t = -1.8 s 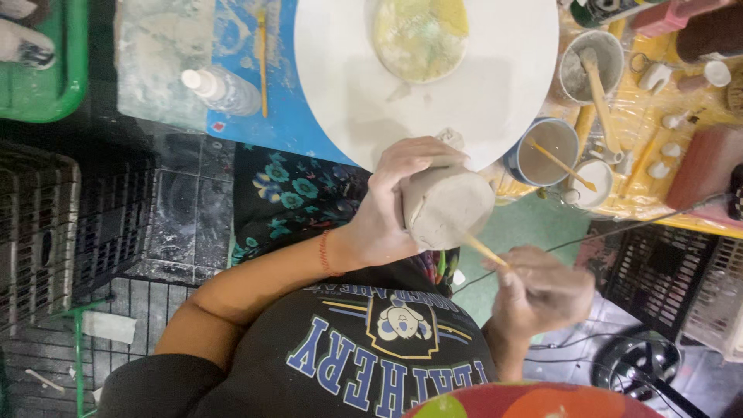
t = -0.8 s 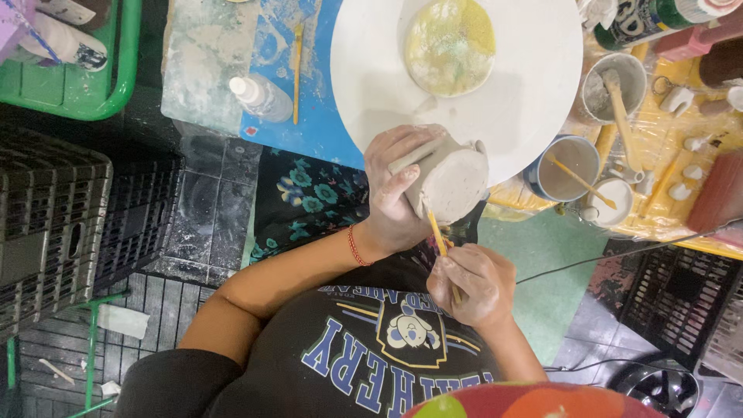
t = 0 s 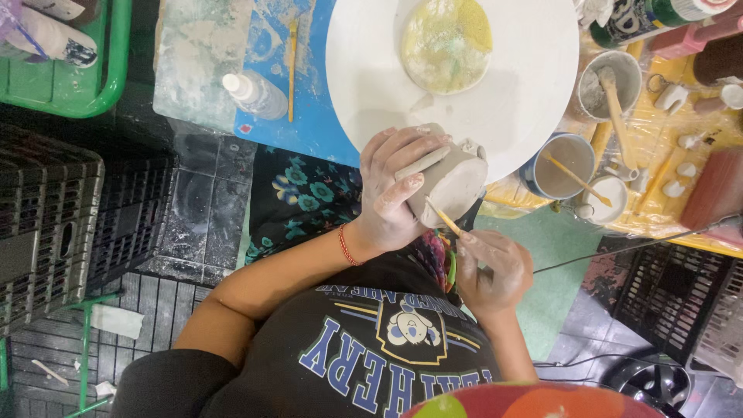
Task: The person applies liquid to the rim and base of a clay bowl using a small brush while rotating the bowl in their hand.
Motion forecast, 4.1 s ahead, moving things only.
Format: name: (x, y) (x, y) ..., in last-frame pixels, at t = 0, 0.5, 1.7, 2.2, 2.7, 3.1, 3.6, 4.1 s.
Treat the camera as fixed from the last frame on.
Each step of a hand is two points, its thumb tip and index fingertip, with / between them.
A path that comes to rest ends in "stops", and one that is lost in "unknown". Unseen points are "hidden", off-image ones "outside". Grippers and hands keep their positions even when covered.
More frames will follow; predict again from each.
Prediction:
gray clay cup with handle: (447, 186) (447, 187) (452, 195) (455, 199) (455, 202) (452, 194) (451, 196) (456, 212)
thin yellow brush tool: (453, 228) (458, 231) (492, 242) (485, 237) (485, 236) (484, 238) (482, 242) (490, 243)
left hand: (467, 202)/(417, 175) (468, 201)/(421, 178) (458, 205)/(464, 198) (462, 213)/(472, 196) (451, 204)/(474, 192) (455, 212)/(471, 208) (455, 215)/(472, 210) (450, 218)/(468, 197)
right hand: (462, 239)/(466, 239) (482, 247)/(482, 243) (498, 246)/(517, 259) (496, 247)/(521, 248) (496, 243)/(510, 247) (500, 241)/(514, 245) (501, 247)/(516, 250) (500, 250)/(514, 250)

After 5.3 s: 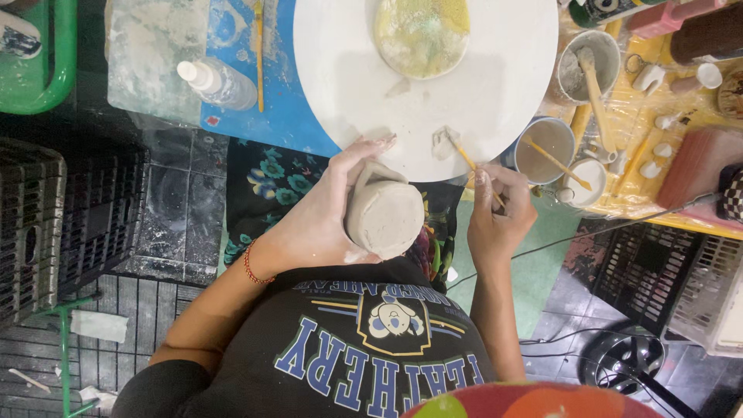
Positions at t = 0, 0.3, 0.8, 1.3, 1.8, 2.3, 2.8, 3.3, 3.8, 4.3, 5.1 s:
gray clay cup with handle: (384, 215) (383, 215) (408, 237) (409, 235) (411, 230) stops
thin yellow brush tool: (470, 163) (462, 177) (450, 254) (453, 244) (447, 244) (446, 243) (456, 240) (459, 239) (444, 261) (436, 254) (441, 265)
left hand: (395, 260)/(377, 140) (394, 256)/(374, 141) (393, 264)/(425, 199) (411, 254)/(416, 195) (414, 253)/(421, 186) (424, 263)/(419, 176) (419, 257)/(413, 167) (423, 272)/(412, 171) (424, 267)/(414, 170) (426, 269)/(410, 174) (427, 272)/(410, 177)
right hand: (483, 173)/(486, 172) (478, 182)/(481, 182) (468, 259)/(481, 258) (469, 250)/(476, 248) (467, 245)/(475, 243) (466, 249)/(477, 248) (468, 248)/(481, 248) (473, 244)/(488, 244) (459, 262)/(473, 257) (451, 254)/(469, 255) (454, 268)/(472, 264)

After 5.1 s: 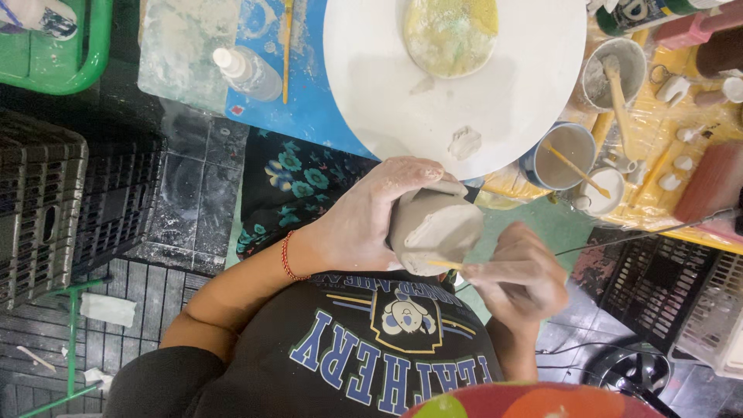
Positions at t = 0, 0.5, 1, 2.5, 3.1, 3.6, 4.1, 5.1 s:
thin yellow brush tool: (455, 266) (462, 250) (475, 261) (494, 242) (471, 240) (499, 216) (479, 250) (502, 217)
left hand: (442, 272)/(435, 176) (438, 270)/(438, 180) (435, 263)/(456, 196) (437, 263)/(453, 188) (428, 272)/(448, 193) (438, 276)/(439, 170) (435, 273)/(440, 175) (435, 274)/(451, 186)
right hand: (468, 270)/(487, 266) (469, 255)/(490, 255) (492, 268)/(505, 259) (498, 258)/(516, 256) (481, 246)/(499, 252) (513, 238)/(523, 242) (495, 253)/(506, 256) (515, 237)/(525, 241)

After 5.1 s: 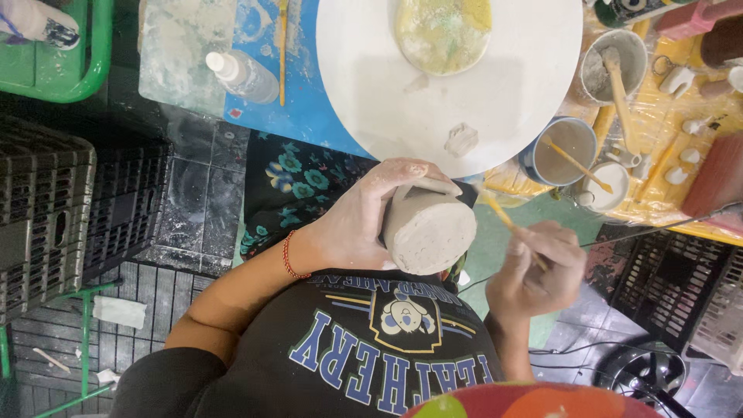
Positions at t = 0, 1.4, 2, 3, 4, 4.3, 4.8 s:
gray clay cup with handle: (428, 231) (429, 225) (433, 223) (429, 197) (425, 188) stops
thin yellow brush tool: (502, 215) (508, 227) (451, 243) (457, 255) (442, 248) stops
left hand: (433, 272)/(447, 184) (437, 264)/(432, 163) (430, 264)/(436, 169) (446, 236)/(405, 144) (455, 223)/(381, 137) (456, 224)/(384, 139) (454, 224)/(378, 140)
right hand: (515, 234)/(525, 239) (525, 240)/(533, 241) (472, 249)/(490, 250) (484, 260)/(493, 256) (458, 253)/(466, 256) (465, 245)/(467, 252) (463, 252)/(473, 257)

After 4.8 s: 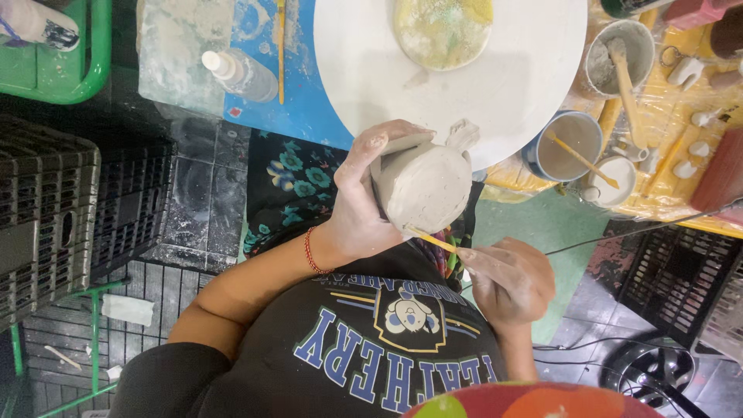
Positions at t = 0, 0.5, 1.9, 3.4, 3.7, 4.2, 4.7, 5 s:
gray clay cup with handle: (424, 186) (388, 175) (395, 174) (390, 172) (406, 180) (416, 186) stops
thin yellow brush tool: (443, 245) (504, 175) (476, 165) (463, 169) (492, 231) (438, 247) stops
left hand: (455, 222)/(376, 138) (427, 200)/(337, 115) (430, 212)/(355, 111) (426, 208)/(350, 106) (441, 213)/(362, 115) (449, 225)/(374, 119) (447, 226)/(383, 124) (449, 224)/(388, 127)
right hand: (465, 250)/(475, 254) (520, 194)/(522, 188) (495, 183)/(497, 181) (486, 182)/(487, 179) (522, 240)/(522, 236) (453, 255)/(466, 256) (468, 254)/(477, 257) (465, 255)/(478, 261)

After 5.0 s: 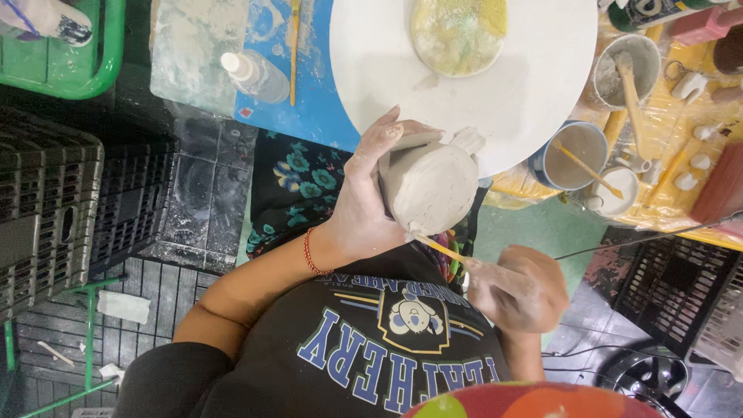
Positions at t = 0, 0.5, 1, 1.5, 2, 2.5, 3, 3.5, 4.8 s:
thin yellow brush tool: (448, 252) (447, 246) (460, 248) (471, 248) (468, 248) (465, 247) (464, 246) (485, 263) (462, 254)
left hand: (457, 225)/(402, 127) (453, 226)/(403, 131) (455, 224)/(410, 136) (454, 230)/(394, 130) (453, 226)/(403, 135) (454, 227)/(396, 138) (459, 225)/(395, 140) (462, 215)/(369, 145) (456, 235)/(378, 152)
right hand: (470, 256)/(484, 262) (468, 252)/(475, 254) (476, 253)/(489, 256) (489, 251)/(504, 255) (481, 249)/(496, 252) (482, 248)/(494, 250) (479, 248)/(490, 247) (497, 266)/(511, 259) (475, 257)/(494, 260)

